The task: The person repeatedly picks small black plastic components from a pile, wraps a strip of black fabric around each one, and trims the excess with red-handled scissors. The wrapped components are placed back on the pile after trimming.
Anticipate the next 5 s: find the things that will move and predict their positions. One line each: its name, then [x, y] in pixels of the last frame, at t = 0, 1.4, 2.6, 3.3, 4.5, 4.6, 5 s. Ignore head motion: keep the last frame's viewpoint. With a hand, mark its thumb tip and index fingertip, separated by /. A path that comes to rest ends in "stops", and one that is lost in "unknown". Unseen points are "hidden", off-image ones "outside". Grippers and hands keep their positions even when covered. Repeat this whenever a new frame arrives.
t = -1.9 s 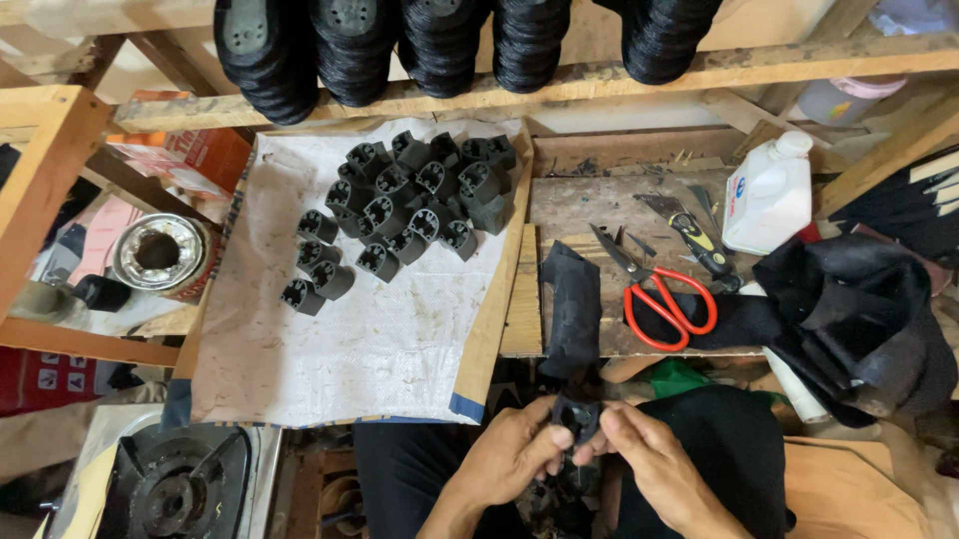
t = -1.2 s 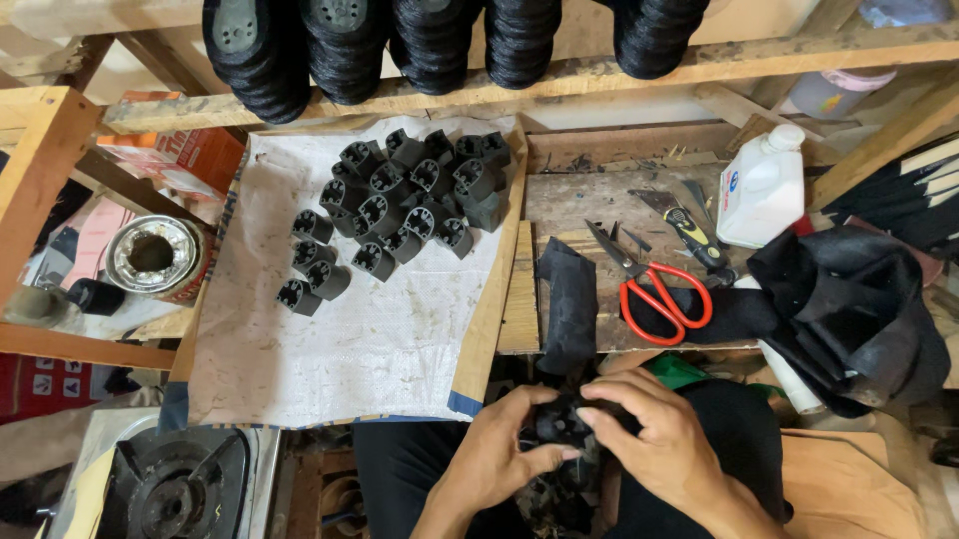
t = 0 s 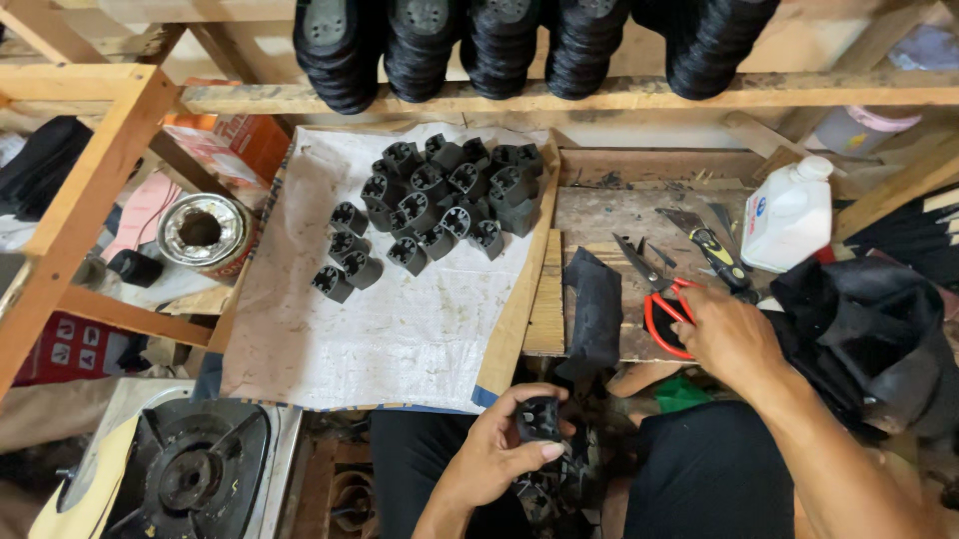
red-handled scissors: [665, 292] [644, 452] [625, 463] [623, 480] [621, 476] [623, 472] [621, 480]
fabric-wrapped black heel block: [538, 419] [520, 410] [526, 405] [535, 411] [543, 417] stops
left hand: [557, 447]/[556, 393] [547, 436]/[541, 383] [558, 427]/[536, 366] [565, 425]/[535, 370] [569, 434]/[540, 379] stops
right hand: [678, 328]/[685, 295] [661, 501]/[665, 490] [630, 518]/[639, 457] [619, 523]/[626, 503] [614, 524]/[626, 474] stops

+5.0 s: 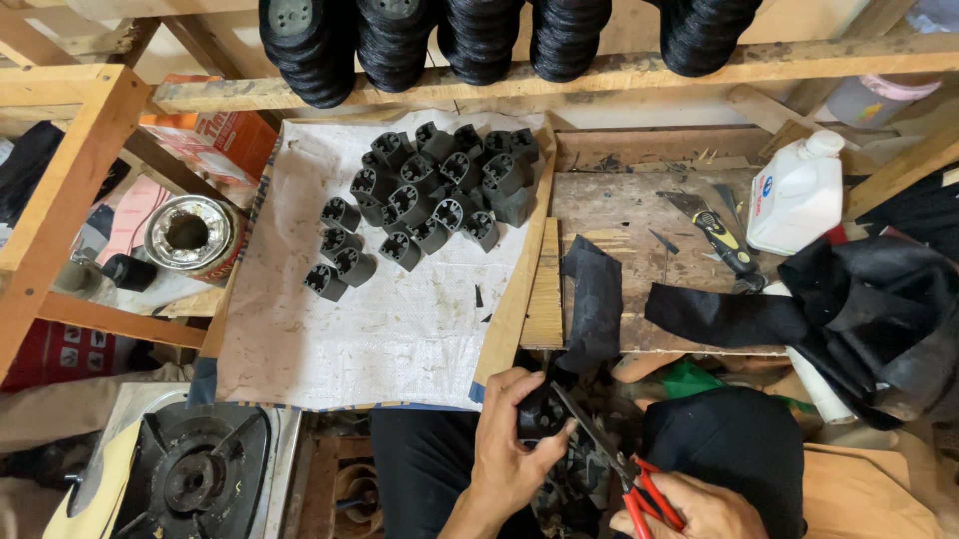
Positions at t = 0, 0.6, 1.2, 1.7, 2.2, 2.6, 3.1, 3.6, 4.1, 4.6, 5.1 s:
red-handled scissors: [625, 472] [624, 474] [627, 471] [625, 480] [627, 481] [625, 471] [630, 463] [639, 462] [646, 460] [644, 465] [648, 468]
fabric-wrapped black heel block: [541, 413] [544, 418] [539, 412] [537, 414] [540, 420] [542, 420] [536, 417] [540, 419] [542, 421] [528, 425] [532, 437]
left hand: [568, 430]/[538, 376] [570, 433]/[540, 379] [565, 429]/[538, 374] [567, 430]/[538, 377] [570, 434]/[540, 380] [568, 435]/[541, 380] [568, 437]/[536, 388] [572, 438]/[540, 389] [571, 441]/[545, 391] [553, 450]/[545, 403] [544, 466]/[553, 420]
right hand: [620, 520]/[632, 462] [619, 524]/[630, 478] [629, 519]/[646, 465] [621, 525]/[630, 475] [619, 525]/[629, 475] [635, 521]/[638, 468] [644, 512]/[646, 474] [654, 519]/[652, 502] [667, 513]/[671, 483] [662, 516]/[663, 477] [671, 519]/[673, 490]

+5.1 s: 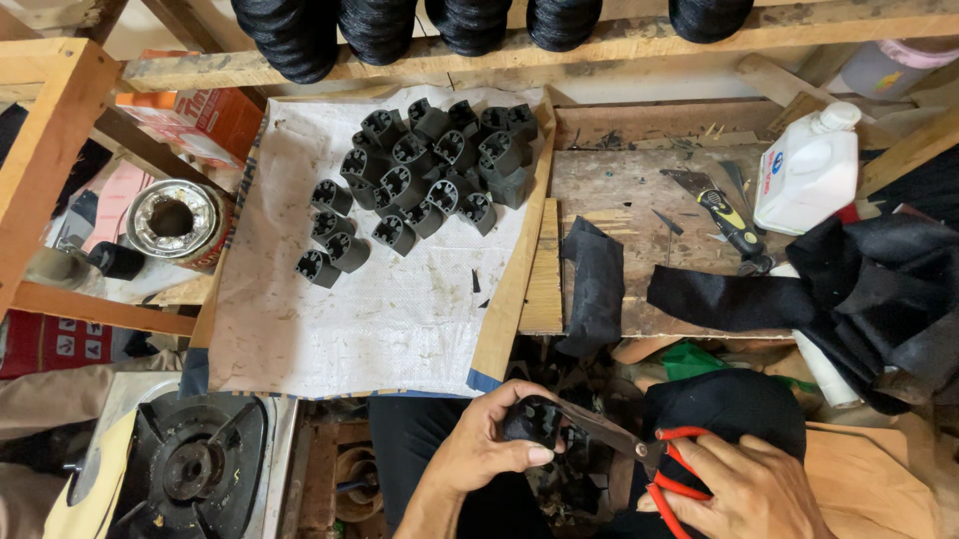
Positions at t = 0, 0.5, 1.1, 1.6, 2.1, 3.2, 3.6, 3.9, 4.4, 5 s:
red-handled scissors: [649, 454] [644, 455] [644, 454] [653, 453] [646, 454] [666, 261] [660, 257] [671, 265] stops
fabric-wrapped black heel block: [532, 424] [535, 428] [538, 431] [534, 422] [526, 396] [538, 407] [539, 406] [571, 413] [823, 502] [801, 499]
left hand: [544, 453]/[553, 406] [540, 458]/[559, 414] [540, 460]/[563, 416] [541, 449]/[553, 402] [564, 416]/[525, 369] [581, 428]/[546, 382] [579, 430]/[515, 341] [599, 440]/[543, 332] [561, 312]/[556, 266] [532, 279]/[541, 273]
right hand: [671, 502]/[673, 474] [658, 503]/[669, 466] [667, 496]/[668, 432] [652, 490]/[666, 439] [652, 485]/[657, 439] [664, 292]/[703, 278] [650, 301]/[674, 278] [583, 447]/[588, 384] [817, 493]/[841, 484] [832, 478]/[839, 468]

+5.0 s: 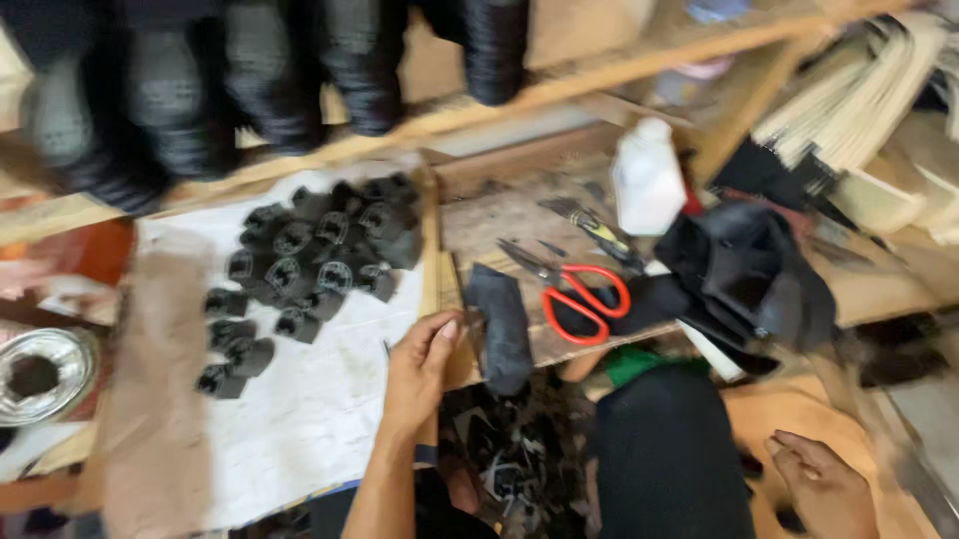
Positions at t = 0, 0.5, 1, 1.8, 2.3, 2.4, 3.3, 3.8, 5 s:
red-handled scissors: [563, 287] [563, 287] [563, 287] [563, 287] [563, 287] [563, 287] [604, 392] [592, 449] [586, 459]
black fabric strip: [501, 328] [501, 328] [508, 362] [529, 442] [533, 469] [519, 445] [473, 424] [491, 427] [504, 442]
left hand: [448, 331]/[457, 322] [423, 318]/[447, 342] [479, 356]/[488, 376] [534, 433]/[521, 429] [534, 475]/[523, 440] [528, 460]/[519, 418] [478, 407]/[485, 404] [492, 410]/[500, 401] [511, 426]/[510, 423]
right hand: [765, 437]/[769, 426] [589, 371]/[598, 363] [528, 408]/[525, 387] [560, 442]/[554, 420] [551, 431]/[543, 411] [562, 391]/[561, 364] [599, 390]/[595, 390] [605, 470]/[597, 467] [593, 476]/[588, 483]

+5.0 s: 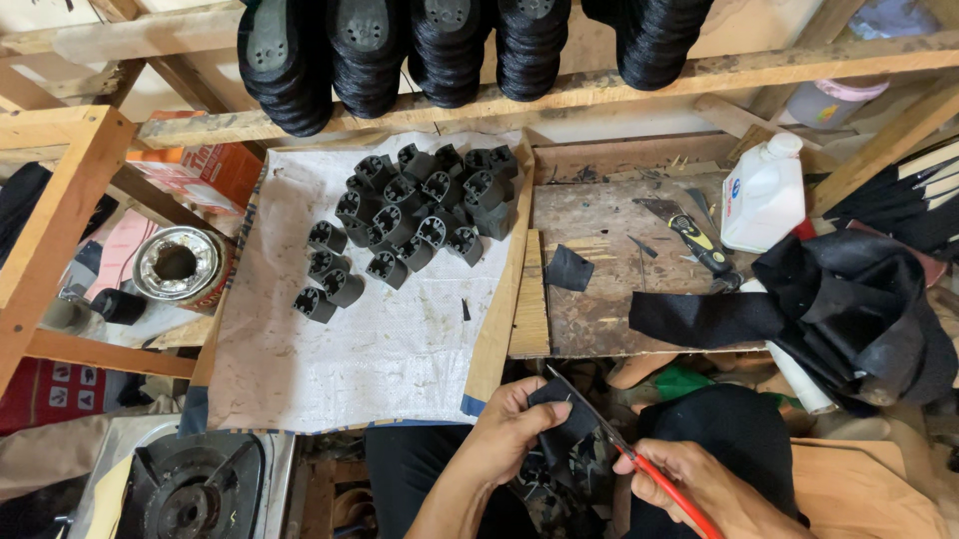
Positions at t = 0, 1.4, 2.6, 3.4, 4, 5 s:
red-handled scissors: [634, 458] [632, 297] stops
black fabric strip: [565, 416] [573, 397] [600, 454] [614, 473] stops
dark plastic heel block: [313, 305] [313, 305] [500, 385] [545, 428] [564, 440] [572, 439]
left hand: [566, 407]/[565, 404] [556, 367]/[564, 368] [470, 380]/[486, 362] [545, 445]/[535, 390] [560, 457]/[560, 416] [586, 461]/[568, 412]
right hand: [636, 477]/[627, 483] [586, 413]/[596, 398] [608, 441]/[606, 435] [608, 454]/[607, 443] stops

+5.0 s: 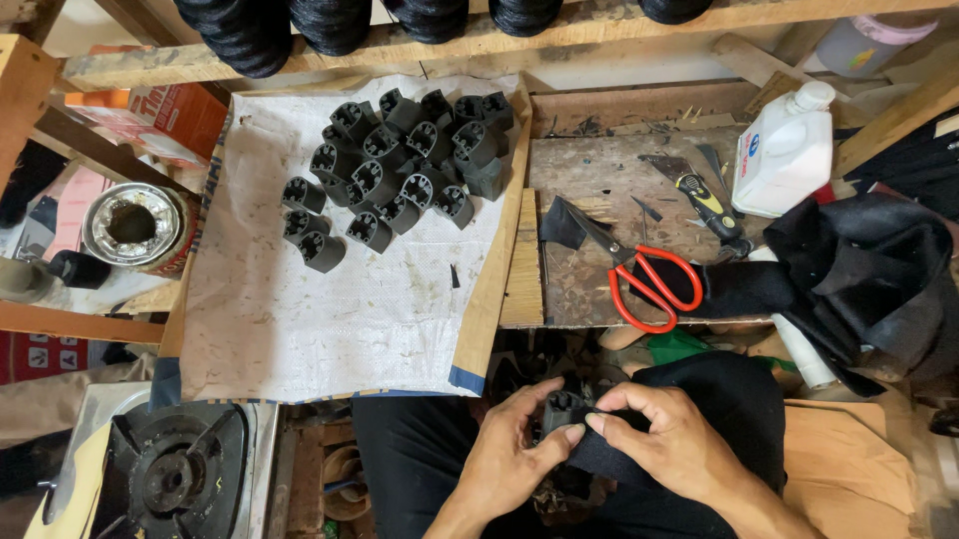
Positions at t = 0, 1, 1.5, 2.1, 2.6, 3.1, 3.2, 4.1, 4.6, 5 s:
black fabric strip: [607, 451] [595, 459] [587, 448] [587, 456] [583, 461] [586, 466] [593, 463] [596, 458] [603, 458] [585, 458]
dark plastic heel block: [563, 415] [565, 432] [567, 419] [561, 430] [569, 441] [566, 433] [564, 430] [570, 439] [566, 422] [567, 439]
left hand: [578, 435]/[560, 383] [558, 451]/[570, 412] [567, 458]/[565, 397] [558, 465]/[558, 409] [555, 465]/[578, 417] [578, 472]/[571, 406] [580, 472]/[564, 401] [561, 463]/[564, 390] [581, 454]/[561, 395] [569, 472]/[559, 404]
right hand: [595, 422]/[597, 416] [607, 440]/[606, 433] [591, 430]/[598, 420] [615, 436]/[615, 426] [602, 433]/[602, 434] [592, 446]/[597, 437] [596, 457]/[599, 441] [603, 435]/[605, 435] [609, 454]/[611, 438] [615, 450]/[618, 441]

